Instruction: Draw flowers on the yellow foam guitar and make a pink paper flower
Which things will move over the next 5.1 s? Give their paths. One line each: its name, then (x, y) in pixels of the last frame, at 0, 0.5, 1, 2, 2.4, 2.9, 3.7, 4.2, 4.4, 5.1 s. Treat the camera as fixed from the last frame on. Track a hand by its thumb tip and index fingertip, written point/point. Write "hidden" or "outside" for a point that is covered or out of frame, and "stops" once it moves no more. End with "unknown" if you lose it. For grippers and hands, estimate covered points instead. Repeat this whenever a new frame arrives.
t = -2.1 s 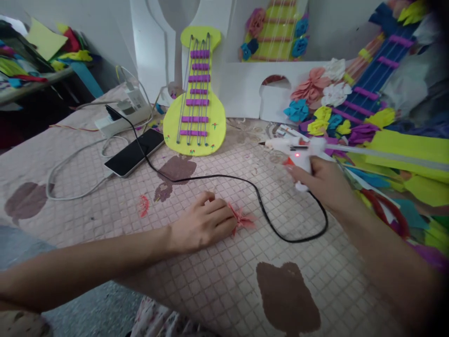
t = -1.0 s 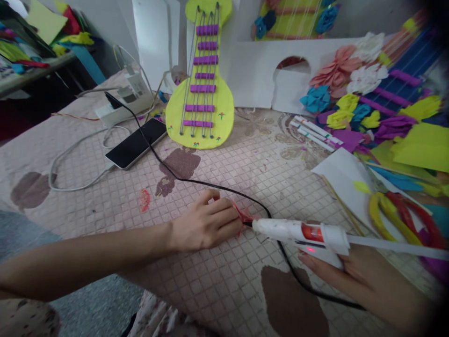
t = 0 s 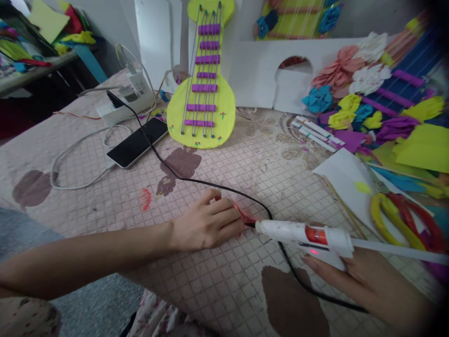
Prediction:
white hot glue gun: (312, 240) (320, 236) (318, 236) (313, 231) (319, 234) (319, 236) (336, 154) (322, 159) (335, 176) (335, 176)
left hand: (241, 228)/(238, 226) (244, 225)/(240, 224) (246, 226)/(243, 222) (248, 224)/(247, 220) (247, 222)/(246, 220) (248, 224)/(247, 221) (248, 222)/(246, 221) (250, 222)/(244, 219) (250, 221)/(246, 218) (250, 220)/(248, 216)
right hand: (307, 260)/(300, 252) (308, 258)/(300, 248) (306, 256)/(298, 243) (303, 249)/(297, 237) (308, 251)/(301, 238) (306, 252)/(299, 239) (314, 167)/(316, 173) (320, 190)/(333, 172) (287, 221)/(280, 217) (258, 225)/(253, 228)

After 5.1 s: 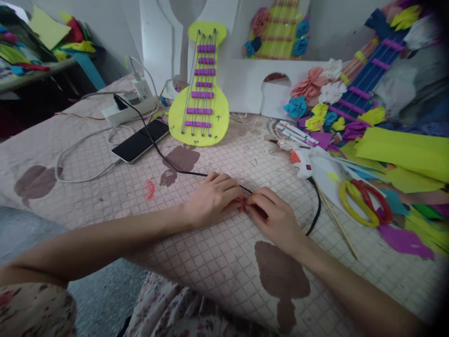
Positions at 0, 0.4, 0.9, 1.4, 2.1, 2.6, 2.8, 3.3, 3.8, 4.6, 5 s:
right hand: (250, 206)/(246, 209) (250, 208)/(245, 208) (249, 208)/(246, 209) (249, 210)/(246, 209) (249, 211)/(247, 212) (252, 211)/(246, 212) (253, 212)/(245, 211) (259, 207)/(255, 204) (255, 210)/(252, 204) stops

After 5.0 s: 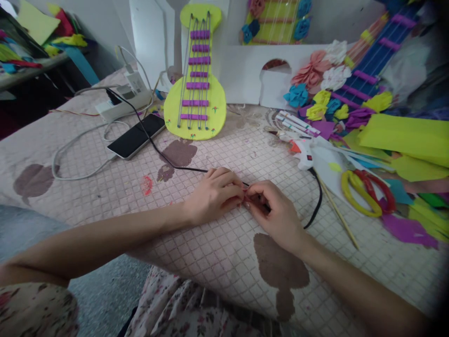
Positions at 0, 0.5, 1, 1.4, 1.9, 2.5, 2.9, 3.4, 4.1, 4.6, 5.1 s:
left hand: (243, 198)/(242, 200) (242, 198)/(243, 199) (243, 197)/(243, 198) (243, 196)/(245, 196) (243, 195)/(244, 195) (243, 195)/(245, 196) (244, 194)/(245, 195) (243, 195)/(242, 194) (240, 192)/(241, 190) (240, 190)/(241, 189) (241, 191)/(244, 187)
right hand: (251, 202)/(248, 197) (252, 200)/(248, 197) (254, 199)/(248, 194) (254, 199)/(248, 193) (253, 198)/(249, 193) (252, 198)/(248, 191) (251, 197)/(247, 189) stops

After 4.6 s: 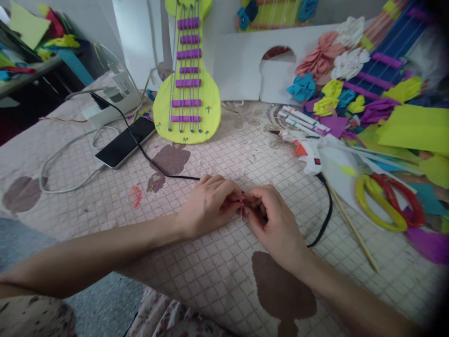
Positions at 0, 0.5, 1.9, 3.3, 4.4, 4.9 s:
left hand: (236, 201)/(237, 201) (237, 203)/(241, 200) (239, 201)/(242, 197) (241, 205)/(247, 198) (242, 206)/(252, 201) (241, 204)/(248, 194)
right hand: (250, 207)/(246, 199) (251, 206)/(246, 199) (255, 208)/(254, 198) (252, 204)/(254, 203) (251, 202)/(258, 199) (252, 200)/(259, 197)

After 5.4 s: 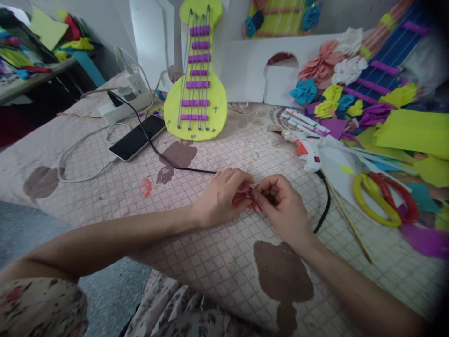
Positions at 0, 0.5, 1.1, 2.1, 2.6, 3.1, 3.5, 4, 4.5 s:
small pink paper flower: (250, 196) (252, 195) (253, 197) (255, 211) stops
left hand: (248, 198)/(253, 187) (246, 197)/(254, 189) (250, 198)/(255, 188) (279, 181)/(266, 187) (286, 186)/(288, 183) (285, 177)/(267, 189) (289, 193)/(291, 197) (243, 146)/(240, 161) (244, 181)/(241, 182)
right hand: (254, 193)/(260, 192) (255, 194)/(261, 193) (284, 183)/(292, 178) (300, 188)/(290, 178) (292, 187)/(284, 176) (287, 190)/(270, 191) (285, 190)/(270, 197) (296, 186)/(293, 203) (279, 199)/(273, 199)

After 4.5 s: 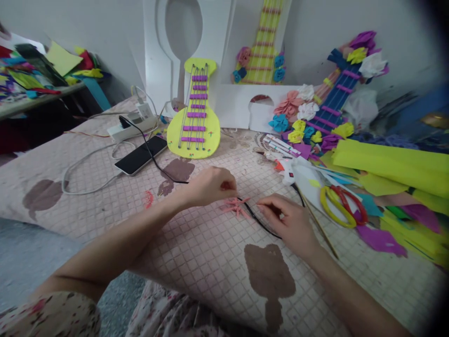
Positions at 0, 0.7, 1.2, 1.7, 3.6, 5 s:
white hot glue gun: (285, 165) (286, 164) (305, 159) (306, 192) (303, 191) (287, 161)
small pink paper flower: (236, 206) (233, 197) (233, 199) (233, 200) (231, 200) (233, 208)
left hand: (235, 191)/(233, 193) (229, 198)/(228, 199) (229, 203)/(230, 199) (228, 200)/(228, 200) (228, 199)/(228, 201) (229, 203)/(231, 205)
right hand: (262, 205)/(258, 206) (281, 172)/(292, 174) (292, 173)/(292, 169) (291, 211)/(284, 203) (292, 208)/(292, 213) (290, 179)/(290, 168)

